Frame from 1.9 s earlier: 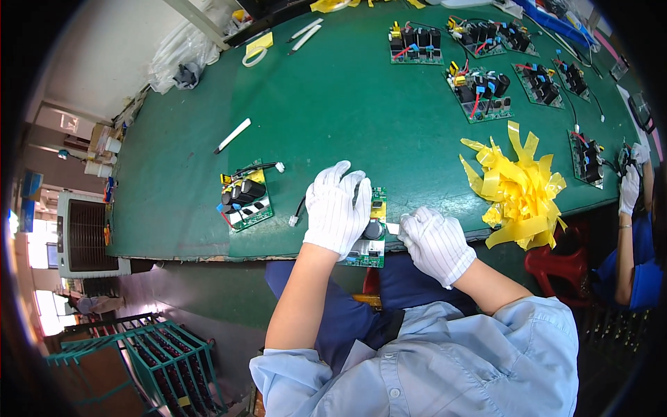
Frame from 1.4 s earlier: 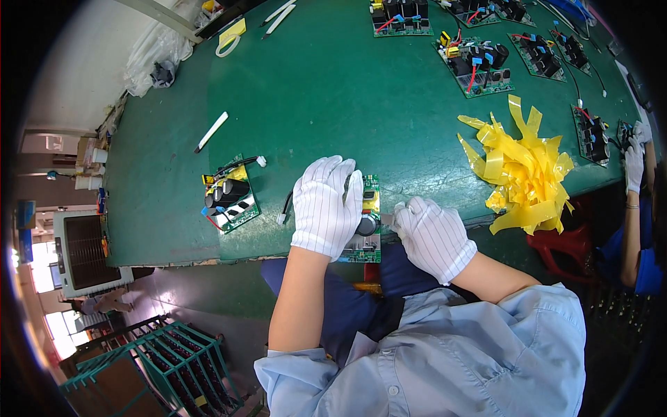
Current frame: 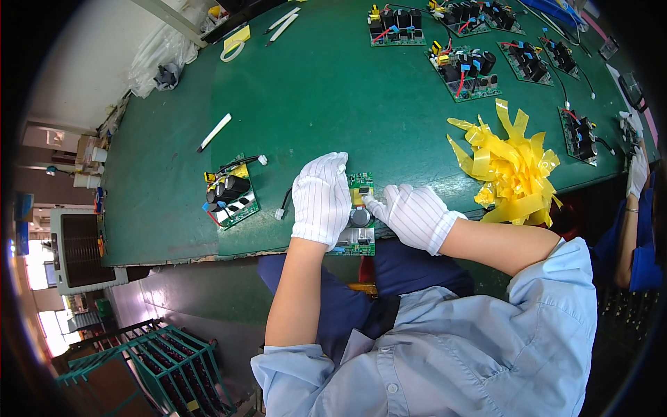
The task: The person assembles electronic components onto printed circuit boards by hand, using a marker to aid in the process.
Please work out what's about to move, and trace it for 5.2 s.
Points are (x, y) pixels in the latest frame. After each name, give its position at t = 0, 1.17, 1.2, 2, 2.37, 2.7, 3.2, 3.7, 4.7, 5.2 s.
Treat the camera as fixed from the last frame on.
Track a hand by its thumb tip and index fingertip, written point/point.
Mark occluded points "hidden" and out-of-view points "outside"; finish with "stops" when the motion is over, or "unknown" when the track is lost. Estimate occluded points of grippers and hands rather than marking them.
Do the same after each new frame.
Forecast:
small green circuit board with capacitors and cable: (342, 215) (346, 214) (347, 214) (342, 211) (346, 210) (357, 186) (393, 101) stops
small green circuit board with capacitors and cable: (230, 194) (230, 194) (230, 194) (230, 194) (230, 194) (230, 194) (236, 190) (313, 221) stops
small metal blade: hidden hidden hidden hidden hidden hidden hidden (371, 222) (352, 224) (350, 215)
yellow tape strip: (357, 196) (352, 198) (355, 194) (488, 196) hidden hidden hidden hidden hidden hidden
left hand: (341, 172)/(344, 159) (327, 157)/(299, 135) (326, 157)/(297, 135) (244, 204)/(241, 183) (252, 190)/(227, 181) (245, 193)/(222, 190) (247, 179)/(236, 159) (323, 227)/(333, 208) (320, 191)/(310, 167) (321, 189)/(306, 167)
right hand: (391, 211)/(366, 194) (406, 200)/(379, 186) (415, 198)/(386, 183) (486, 241)/(496, 189) (369, 225)/(373, 198) (378, 185)/(382, 166) (379, 194)/(379, 159) (379, 236)/(374, 207) (371, 233)/(370, 228) (367, 222)/(356, 204)

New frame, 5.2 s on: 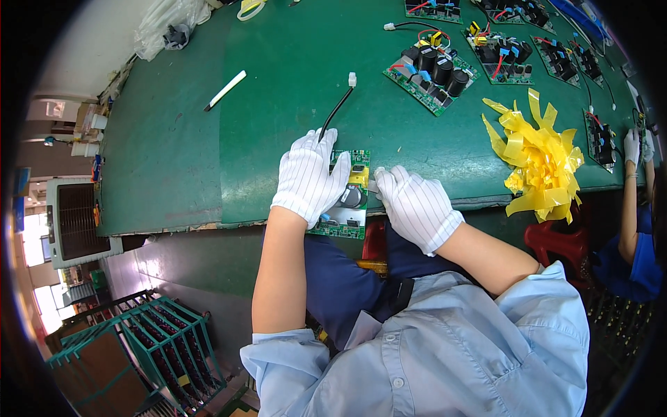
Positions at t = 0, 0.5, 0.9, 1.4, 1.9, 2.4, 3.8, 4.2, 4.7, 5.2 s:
small green circuit board with capacitors and cable: (335, 194) (334, 195) (337, 193) (334, 196) (334, 196) (331, 193) (360, 201) (613, 151) (580, 110) hidden
yellow tape strip: (359, 175) (355, 175) (349, 172) (339, 178) (529, 171) (523, 191) hidden hidden hidden hidden
left hand: (342, 157)/(327, 132) (335, 154)/(330, 133) (334, 138)/(331, 132) (325, 127)/(331, 126) (314, 130)/(326, 122) (315, 130)/(321, 121) (271, 157)/(272, 156) (268, 161)/(275, 157) (252, 258)/(255, 247) (303, 258)/(301, 253)
right hand: (390, 196)/(381, 176) (384, 193)/(362, 176) (373, 189)/(352, 171) (375, 192)/(352, 178) (543, 205)/(538, 174) (531, 217)/(528, 187) (387, 212)/(393, 188) (601, 157)/(607, 153) (581, 117)/(576, 112) unknown

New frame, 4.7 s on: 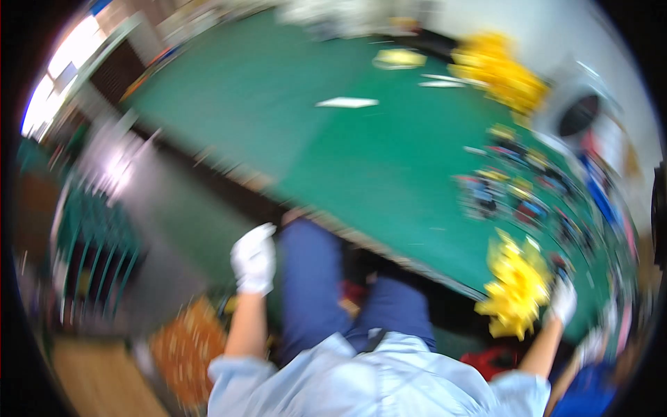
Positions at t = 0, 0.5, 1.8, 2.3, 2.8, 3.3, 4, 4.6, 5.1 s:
long green circuit board with a row of capacitors: hidden outside (203, 416) (209, 410) (156, 378) (321, 230) (384, 232) stops
small metal blade: hidden hidden hidden hidden hidden (418, 236) (382, 266) (390, 274) (391, 276)
left hand: (261, 239)/(269, 233) (298, 269)/(297, 264) (216, 409)/outside (225, 409)/outside (201, 374)/(194, 362) (296, 243)/(320, 227) (316, 259)/(342, 243) (325, 267)/(344, 257) (324, 266)/(341, 258)

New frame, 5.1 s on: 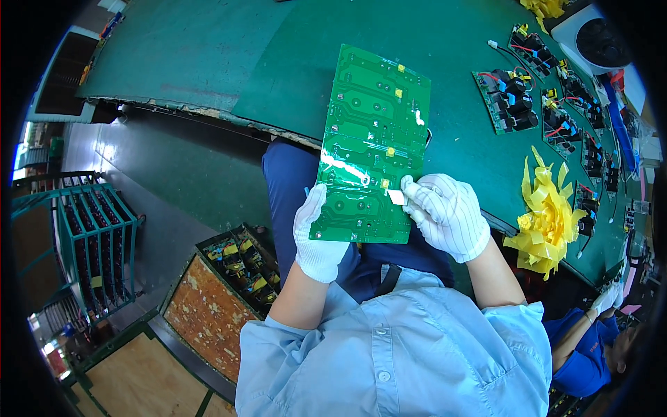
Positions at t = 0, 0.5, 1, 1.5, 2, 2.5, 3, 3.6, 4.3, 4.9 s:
small metal blade: (397, 197) (398, 195) (400, 185) (402, 176) (403, 166) (404, 136) (404, 108) (404, 109) (404, 95) (404, 84)
left hand: (309, 193)/(329, 179) (330, 196)/(346, 186) (337, 196)/(346, 179) (317, 194)/(339, 176) (314, 194)/(336, 178) (329, 195)/(345, 181) (315, 195)/(337, 181) (315, 196)/(335, 183) (316, 191)/(337, 181) (318, 190)/(339, 182)
right hand: (407, 208)/(402, 182) (408, 207)/(404, 182) (410, 202)/(390, 173) (412, 179)/(397, 147) (415, 178)/(414, 164) (420, 162)/(402, 131) (413, 119)/(410, 96) (414, 121)/(417, 113) (420, 82)/(405, 62) (413, 92)/(417, 64)

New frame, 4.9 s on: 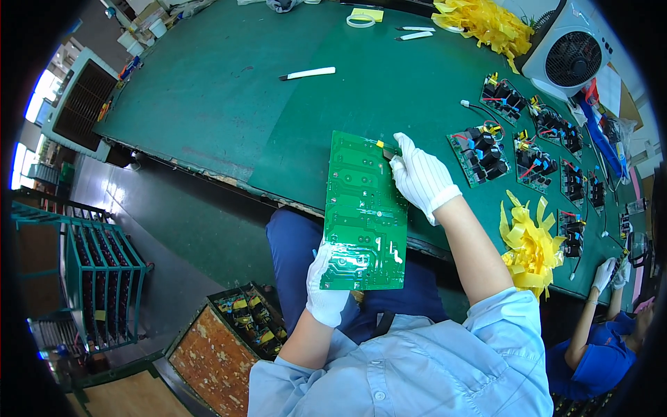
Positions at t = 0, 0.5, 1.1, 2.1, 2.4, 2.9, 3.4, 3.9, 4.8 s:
long green circuit board with a row of capacitors: (366, 212) (365, 214) (361, 217) (356, 195) (383, 166) (371, 183) stops
small metal blade: (389, 154) hidden hidden hidden hidden (557, 266) (549, 275) hidden hidden
long yellow tape strip: hidden hidden hidden hidden (394, 178) (381, 197) stops
left hand: (320, 250)/(338, 243) (319, 249)/(336, 236) (302, 250)/(330, 227) (335, 268)/(316, 199) (341, 221)/(363, 160) (335, 228)/(360, 186) stops
right hand: (397, 161)/(399, 135) (390, 161)/(385, 138) (477, 279)/(480, 253) (445, 289)/(467, 250) (475, 273)/(501, 234) (550, 270)/(539, 235) (536, 286)/(534, 249) (559, 264)/(553, 255) (541, 245)/(570, 225)

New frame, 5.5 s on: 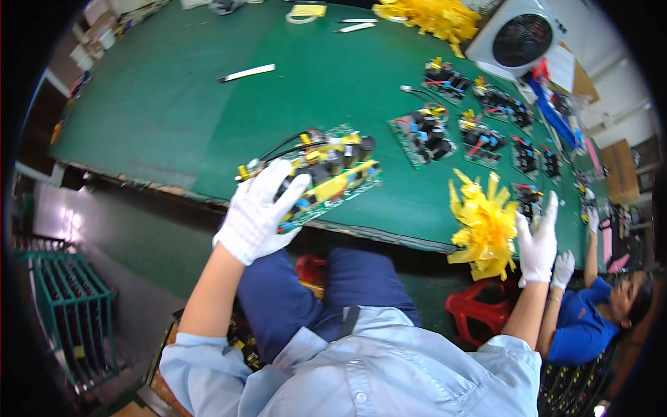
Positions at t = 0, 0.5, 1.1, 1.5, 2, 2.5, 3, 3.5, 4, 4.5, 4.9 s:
long green circuit board with a row of capacitors: (311, 179) (300, 181) (289, 193) stops
small metal blade: hidden (394, 182) (374, 196) (368, 208) (358, 211) hidden hidden hidden hidden hidden hidden
long yellow tape strip: (329, 189) (317, 194) (252, 222) (279, 217) (278, 218) (275, 218) (238, 215) (240, 215) (238, 214) (312, 206) (306, 195)
left hand: (293, 225)/(305, 177) (302, 224)/(303, 166) (313, 248)/(317, 201) (359, 223)/(350, 182) (348, 214)/(345, 186) (341, 222)/(346, 200) (313, 172)/(308, 151) (324, 179)/(314, 156) (325, 183)/(318, 153) (298, 159)/(313, 138) (296, 138)/(308, 131)
right hand: (520, 216)/(552, 191) (384, 196)/(397, 161) (374, 210)/(381, 177) (379, 217)/(376, 204) (370, 221)/(366, 209) (366, 219)/(361, 203) (370, 230)/(355, 211) (368, 218)/(346, 211) (365, 213)/(344, 200) (363, 199)/(337, 184) (347, 194)/(327, 177)

